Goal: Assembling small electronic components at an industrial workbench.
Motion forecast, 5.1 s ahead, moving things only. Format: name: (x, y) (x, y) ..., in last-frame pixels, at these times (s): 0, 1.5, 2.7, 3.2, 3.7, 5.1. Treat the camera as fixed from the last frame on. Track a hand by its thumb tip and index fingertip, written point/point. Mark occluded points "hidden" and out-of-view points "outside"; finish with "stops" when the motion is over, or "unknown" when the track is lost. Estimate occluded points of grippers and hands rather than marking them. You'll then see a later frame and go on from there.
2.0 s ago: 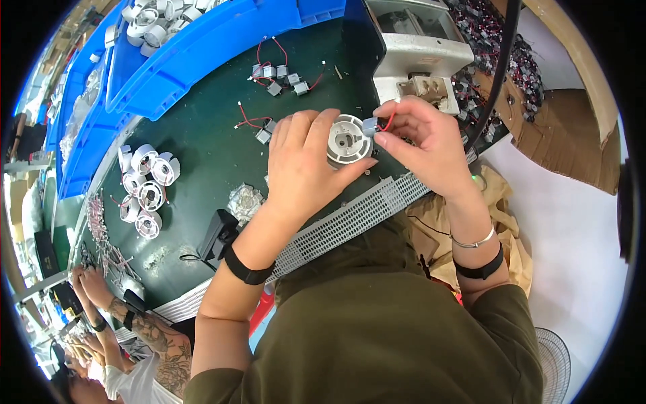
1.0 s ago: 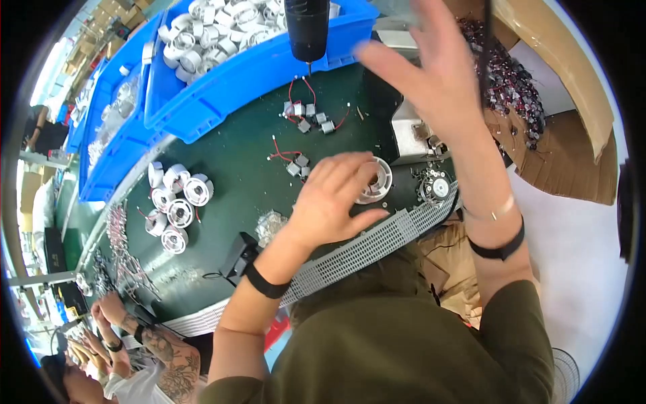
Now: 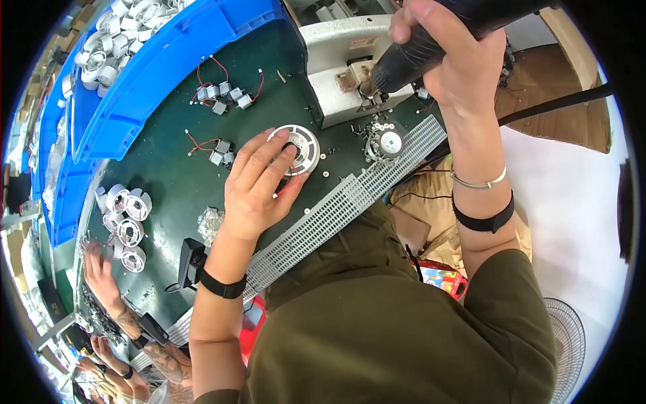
black electric screwdriver: (444, 30) (361, 47) (367, 13) outside (221, 8) (221, 8)
round white plastic housing: (296, 150) (300, 145) (291, 147) (128, 182) stops
small motor with red wires: (292, 151) (294, 147) (282, 150) (121, 190) hidden hidden
small motor with red wires: hidden hidden hidden (230, 158) hidden (333, 105)
left hand: (298, 172)/(292, 149) (308, 169)/(296, 151) (296, 159)/(263, 139) (197, 163)/(176, 162) (232, 172)/(238, 177) (305, 171)/(277, 130)
right hand: outside (258, 14)/outside (299, 6)/(290, 22) (274, 10)/outside (246, 179)/(219, 158) (330, 117)/(325, 89)

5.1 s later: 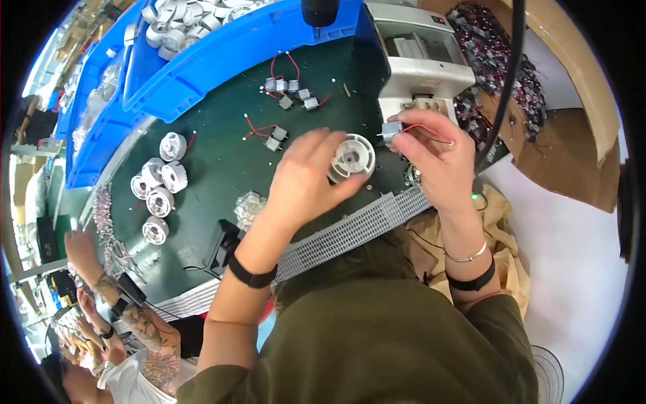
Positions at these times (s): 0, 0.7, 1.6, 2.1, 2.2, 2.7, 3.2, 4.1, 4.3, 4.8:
black electric screwdriver: (320, 10) (320, 10) (487, 72) (490, 98) (490, 99) (507, 114) (449, 100) (459, 101) (460, 92) (496, 64)
round white plastic housing: (351, 158) (362, 156) (355, 158) (353, 162) (354, 162) (358, 159) (358, 158) (360, 160) (358, 161) (197, 131)
small motor with red wires: (392, 130) (367, 155) (350, 157) (345, 162) (346, 162) (354, 159) (357, 158) (359, 160) (357, 161) (197, 132)
left hand: (358, 182)/(344, 140) (369, 173)/(344, 138) (351, 179)/(352, 155) (347, 184)/(350, 159) (348, 185)/(351, 159) (354, 182)/(352, 162) (360, 181)/(355, 166) (363, 184)/(357, 167) (362, 186)/(354, 166) (209, 136)/(190, 122)
right hand: (396, 141)/(397, 116) (369, 171)/(370, 147) (494, 6)/outside (489, 61)/(493, 37) (487, 64)/(493, 40) (532, 71)/(523, 31) (397, 65)/(401, 16) (396, 102)/(409, 58) (380, 105)/(384, 62) (475, 48)/(453, 9)

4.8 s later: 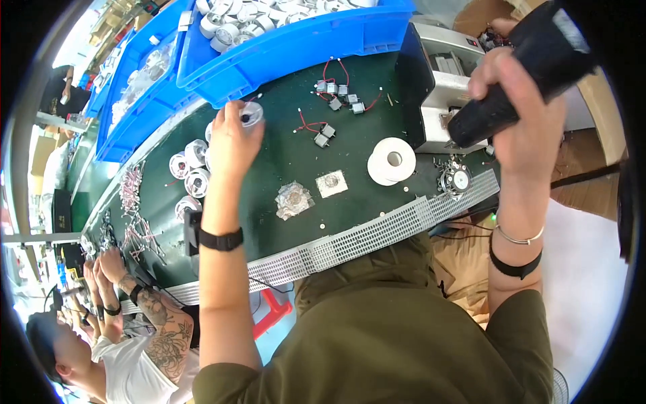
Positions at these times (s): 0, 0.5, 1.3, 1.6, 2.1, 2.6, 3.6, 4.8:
black electric screwdriver: (520, 79) (470, 34) outside outside outside outside outside (516, 114)
round white plastic housing: (248, 115) (235, 126) stops
round white plastic housing: (186, 19) (186, 19) (186, 19) (193, 18) (178, 5) (392, 164) (393, 158) (380, 164)
small motor with red wires: (247, 117) (234, 126) stops
small motor with red wires: (321, 140) (321, 140) (354, 124) (368, 138) (367, 120) (430, 136) (395, 157) (385, 161)
small motor with red wires: (328, 131) (328, 131) (353, 112) (355, 116) (373, 109) stops
left hand: (258, 123)/(242, 106) (304, 116)/(295, 124) (225, 14)/(229, 18) (201, 18)/(181, 5) (187, 9)/(174, 14) (404, 193)/(401, 145) (398, 186)/(384, 135) (383, 180)/(388, 157)
right hand: (505, 62)/(490, 33) (418, 64)/(432, 32) (362, 119)/(359, 109) (358, 137)/(359, 123) (363, 125)/(364, 109) (429, 146)/(433, 121) (411, 159)/(404, 133) (521, 81)/(525, 51)

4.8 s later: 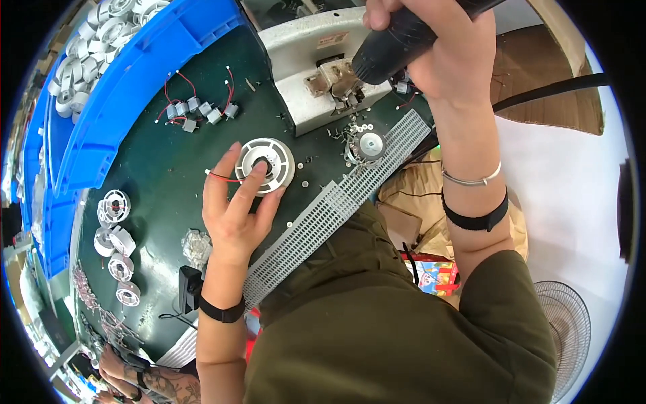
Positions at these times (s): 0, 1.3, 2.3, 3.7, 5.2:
black electric screwdriver: (414, 32) (401, 52) (326, 53) hidden hidden
round white plastic housing: (265, 167) (265, 162) (264, 164) (98, 230) hidden
small motor with red wires: (262, 167) (269, 159) (275, 156) hidden hidden
left hand: (273, 185)/(261, 164) (282, 181)/(269, 162) (290, 181)/(274, 161) (109, 224)/(97, 218) (283, 197)/(267, 160)

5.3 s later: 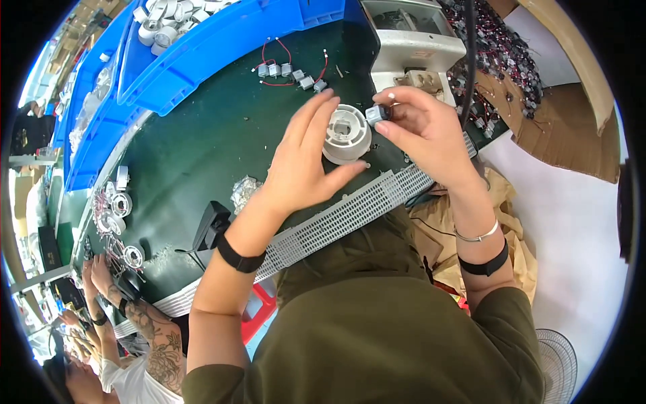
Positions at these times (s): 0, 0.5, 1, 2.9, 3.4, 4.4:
black electric screwdriver: hidden hidden (276, 25) (276, 25) (345, 27) (479, 71)
small motor with red wires: (378, 114) (358, 128) (351, 130) hidden hidden (339, 135)
left hand: (356, 164)/(348, 112) (357, 155)/(335, 104) (363, 149)/(336, 108) (352, 135)/(354, 125) (344, 147)/(350, 141) (325, 141)/(327, 125)
right hand: (378, 127)/(375, 100) (359, 142)/(358, 118) (356, 138)/(352, 119) unknown

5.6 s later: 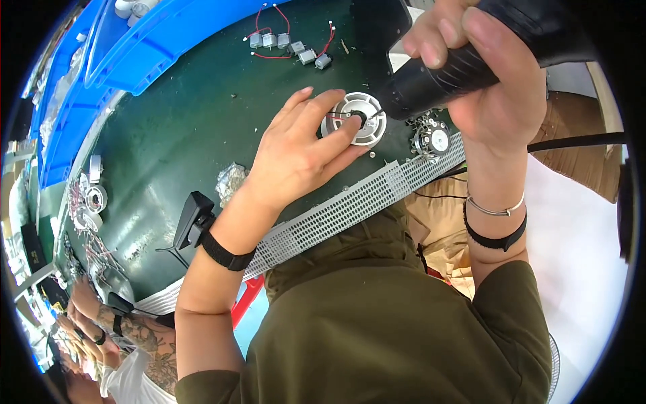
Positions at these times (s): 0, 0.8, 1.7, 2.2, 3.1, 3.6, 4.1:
black electric screwdriver: (479, 59) (485, 61) outside outside stops
round white plastic housing: (358, 120) (361, 117) (105, 163) stops
small motor with red wires: (255, 40) (255, 40) (265, 50) (271, 56) (349, 103) (400, 96) (360, 113)
bunch of small wired motors: (284, 42) (284, 42) (284, 42) (260, 82) (272, 86) stops
left hand: (356, 148)/(355, 123) (369, 146)/(359, 121) (265, 30)/(245, 37) (255, 25)/(260, 43) outside (339, 118)/(322, 97) (360, 146)/(355, 76)
right hand: (449, 16)/outside (432, 51)/outside outside (258, 65)/(257, 45) (350, 100)/(336, 78) (413, 112)/(409, 80) (368, 127)/(367, 107)

